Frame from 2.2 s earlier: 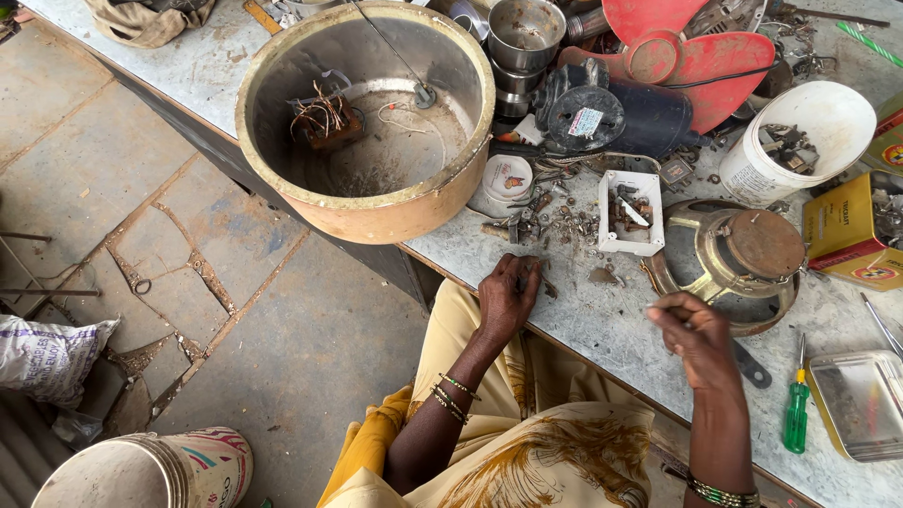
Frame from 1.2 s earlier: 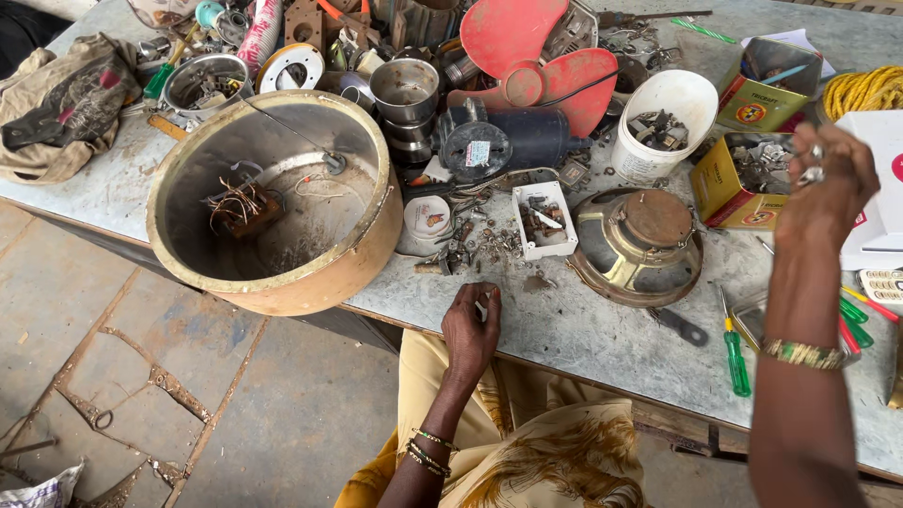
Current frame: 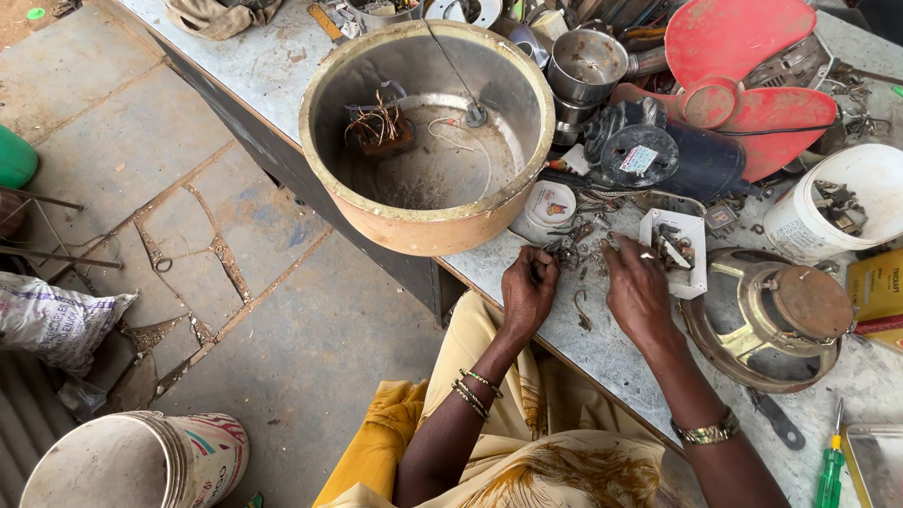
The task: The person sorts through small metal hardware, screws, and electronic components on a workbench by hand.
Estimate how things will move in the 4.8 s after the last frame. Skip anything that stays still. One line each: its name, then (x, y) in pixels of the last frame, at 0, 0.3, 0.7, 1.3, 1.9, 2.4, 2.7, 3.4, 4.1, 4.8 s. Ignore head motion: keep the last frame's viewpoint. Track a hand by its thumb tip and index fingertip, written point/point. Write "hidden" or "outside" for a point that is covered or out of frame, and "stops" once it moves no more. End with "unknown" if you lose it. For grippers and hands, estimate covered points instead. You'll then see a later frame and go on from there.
right hand: (627, 270)/(606, 244) (614, 282)/(609, 259) (691, 374)/(663, 344) (643, 305)/(633, 289) (700, 282)/(705, 286) (762, 314)/(776, 316) (728, 281)/(740, 279) (628, 303)/(629, 301) (629, 323)/(633, 318) unknown

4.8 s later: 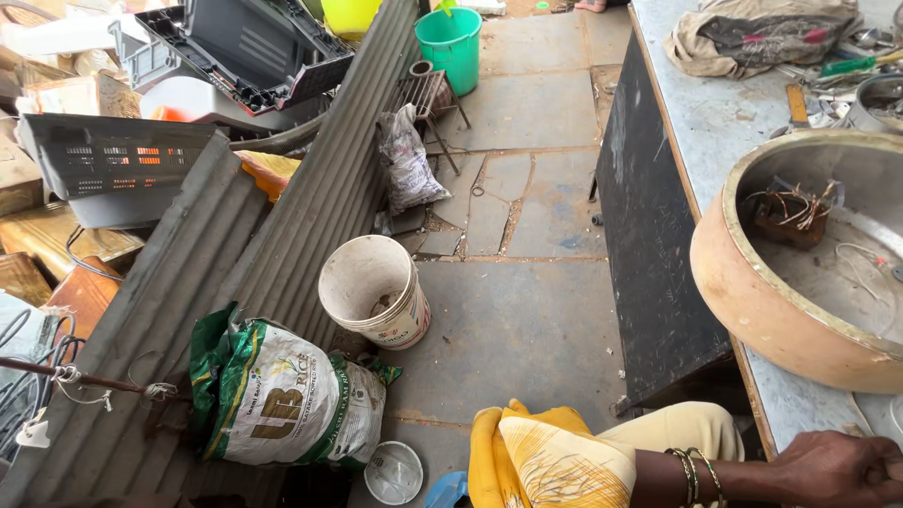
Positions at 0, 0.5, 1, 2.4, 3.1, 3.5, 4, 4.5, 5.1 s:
left hand: (895, 490)/(871, 479) (807, 412)/(799, 405) outside outside outside outside outside outside outside

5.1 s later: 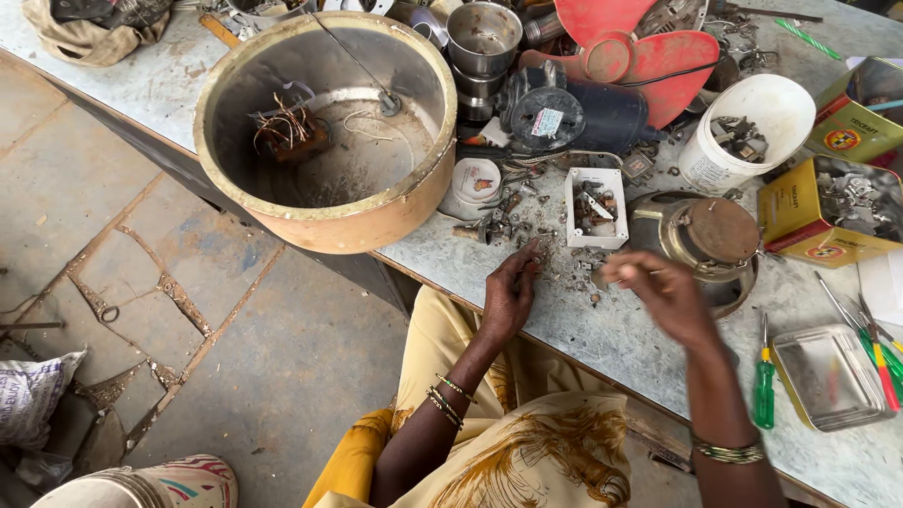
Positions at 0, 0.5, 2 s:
left hand: (532, 268)/(535, 241) (528, 266)/(528, 237) (543, 265)/(541, 278)
right hand: (634, 266)/(623, 258) (560, 272)/(559, 265) (576, 280)/(574, 267)

